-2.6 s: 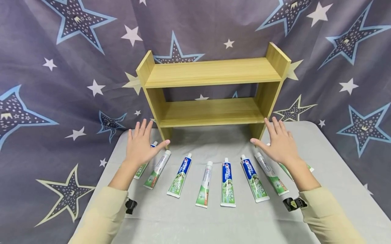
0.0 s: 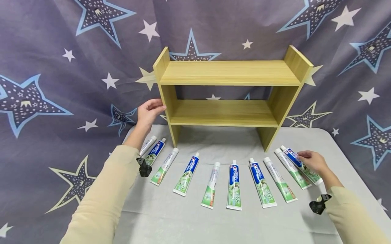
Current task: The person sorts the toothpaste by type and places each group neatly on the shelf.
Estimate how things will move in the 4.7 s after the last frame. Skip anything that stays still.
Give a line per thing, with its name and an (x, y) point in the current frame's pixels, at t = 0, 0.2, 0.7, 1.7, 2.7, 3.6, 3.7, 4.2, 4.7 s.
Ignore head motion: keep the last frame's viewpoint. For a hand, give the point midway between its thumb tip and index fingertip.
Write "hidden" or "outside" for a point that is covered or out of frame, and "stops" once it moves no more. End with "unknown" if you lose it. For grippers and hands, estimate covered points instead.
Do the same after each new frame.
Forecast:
blue and green Crest toothpaste tube: (302, 165) (302, 165) (301, 165) hidden (299, 170) (289, 172) (287, 172) (283, 171) (282, 167)

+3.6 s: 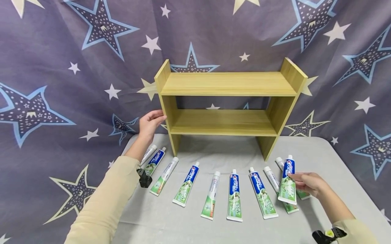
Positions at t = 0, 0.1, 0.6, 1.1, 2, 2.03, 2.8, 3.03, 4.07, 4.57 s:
blue and green Crest toothpaste tube: (288, 180) (287, 180) (283, 179) (281, 175) (284, 160) (284, 160) (289, 142) (292, 136) (289, 96) (279, 87)
right hand: (283, 176) (282, 176) (277, 174) (276, 169) (280, 154) (280, 154) (285, 135) (286, 129) (283, 89) unknown

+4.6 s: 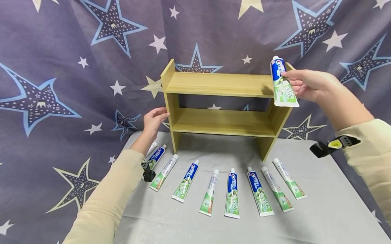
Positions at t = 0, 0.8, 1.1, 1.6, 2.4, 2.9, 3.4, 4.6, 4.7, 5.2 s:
blue and green Crest toothpaste tube: (280, 90) (269, 79) (268, 82) (270, 82) stops

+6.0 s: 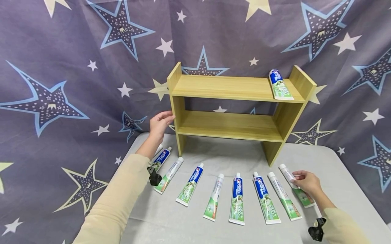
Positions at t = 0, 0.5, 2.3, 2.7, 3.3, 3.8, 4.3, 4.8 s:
white and green toothpaste tube: (296, 186) (293, 186) hidden hidden (280, 180) (277, 172) (276, 163) (270, 149)

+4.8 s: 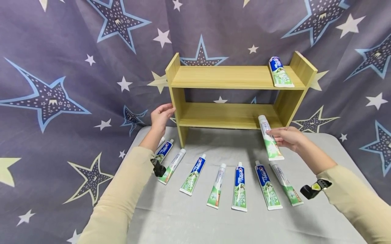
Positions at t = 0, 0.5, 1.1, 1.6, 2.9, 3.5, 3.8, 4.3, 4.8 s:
white and green toothpaste tube: (269, 138) (263, 128) (264, 119) (264, 116) stops
right hand: (261, 133) (258, 123) (259, 114) (260, 116) (260, 115) (268, 130) (274, 144) (276, 165) (279, 175)

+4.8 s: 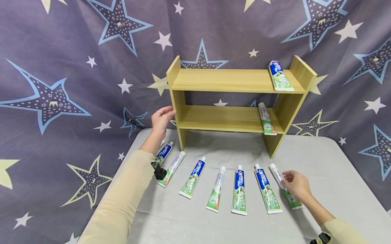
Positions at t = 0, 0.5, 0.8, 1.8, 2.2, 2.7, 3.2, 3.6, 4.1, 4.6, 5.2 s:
white and green toothpaste tube: (285, 186) (285, 186) (283, 187) (280, 183) (278, 181) (274, 174) (272, 169) (271, 166) (269, 159) (265, 150) (259, 138)
right hand: (278, 178) (278, 179) (275, 180) (273, 176) (270, 174) (267, 168) (264, 162) (263, 159) (261, 151) (256, 143) (253, 130)

